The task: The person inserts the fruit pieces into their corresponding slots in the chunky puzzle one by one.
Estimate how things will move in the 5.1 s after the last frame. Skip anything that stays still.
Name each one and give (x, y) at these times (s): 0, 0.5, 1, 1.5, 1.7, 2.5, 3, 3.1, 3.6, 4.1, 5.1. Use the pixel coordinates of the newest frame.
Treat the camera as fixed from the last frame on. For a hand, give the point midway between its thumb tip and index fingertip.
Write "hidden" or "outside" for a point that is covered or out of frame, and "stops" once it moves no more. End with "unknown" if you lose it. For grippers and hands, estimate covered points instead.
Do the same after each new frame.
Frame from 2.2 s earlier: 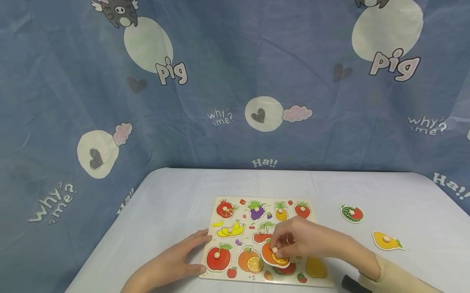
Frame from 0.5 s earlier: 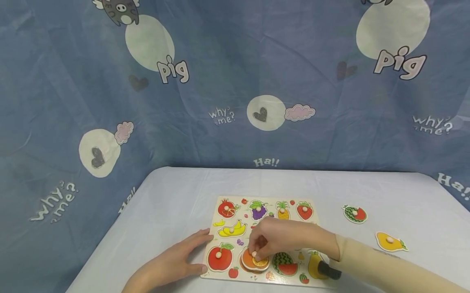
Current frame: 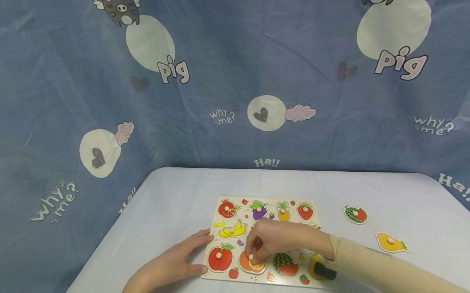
right hand: (245, 259) (246, 259) (251, 251) (266, 238) (277, 234) (304, 223) (324, 211) (327, 210) (340, 209) (344, 212) (345, 213)

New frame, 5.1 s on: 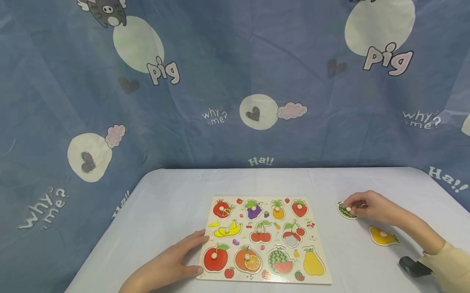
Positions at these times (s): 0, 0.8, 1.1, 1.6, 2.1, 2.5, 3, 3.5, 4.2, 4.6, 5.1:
watermelon puzzle piece: (348, 211) (346, 211) (346, 212) (345, 213) (341, 214) (339, 215) (334, 219) (328, 224) (317, 235) (310, 241) (304, 247)
right hand: (338, 209) (337, 210) (336, 211) (334, 213) (331, 213) (328, 213) (324, 218) (319, 224) (308, 234) (302, 241) (294, 245)

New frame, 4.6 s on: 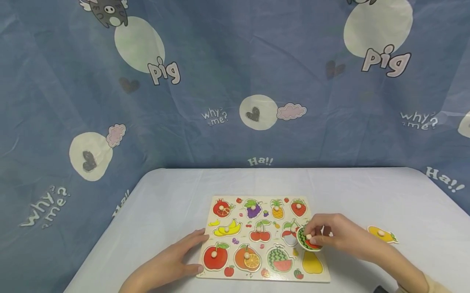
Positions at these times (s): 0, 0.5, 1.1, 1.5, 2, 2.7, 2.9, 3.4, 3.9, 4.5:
watermelon puzzle piece: (309, 239) (304, 245) (293, 251) (287, 255) (282, 258) stops
right hand: (301, 239) (293, 244) (284, 249) (277, 253) (272, 256) (268, 259) (268, 259) (270, 258) (272, 255) (284, 248)

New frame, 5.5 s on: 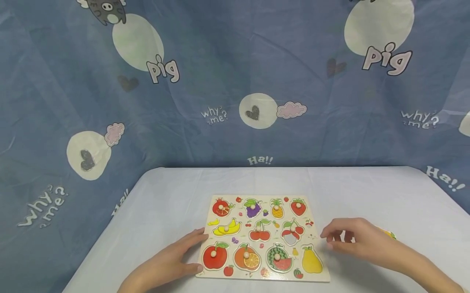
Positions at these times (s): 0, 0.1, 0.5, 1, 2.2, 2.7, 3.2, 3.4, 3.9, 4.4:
yellow pear puzzle piece: (386, 233) (386, 233) (386, 233) (386, 233) (386, 233) (379, 234) (380, 234) (379, 234) (376, 234) (369, 233)
right hand: (318, 242) (322, 242) (335, 238) (345, 224) (368, 227) (366, 227) (368, 231) (368, 232) (366, 232) (359, 232)

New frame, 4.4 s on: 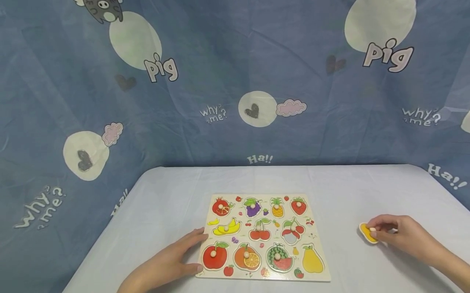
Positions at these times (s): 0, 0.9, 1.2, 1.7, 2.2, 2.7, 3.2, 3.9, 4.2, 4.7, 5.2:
yellow pear puzzle piece: (371, 234) (355, 235) (350, 235) (344, 235) (336, 240) (330, 247) (323, 251) (316, 257) (314, 259) stops
right hand: (360, 231) (344, 233) (340, 233) (333, 234) (325, 240) (319, 247) (313, 251) (307, 257) (303, 258) (301, 260) (301, 262)

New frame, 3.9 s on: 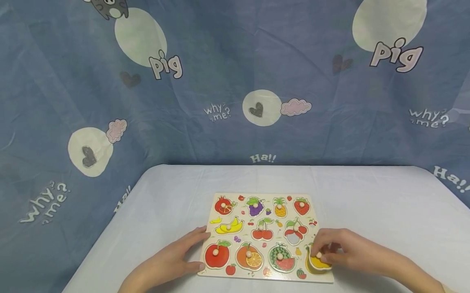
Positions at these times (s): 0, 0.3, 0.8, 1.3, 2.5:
left hand: (203, 250) (203, 249) (203, 250) (202, 250) (199, 239)
right hand: (310, 257) (306, 259) (304, 261) (304, 263) (305, 235)

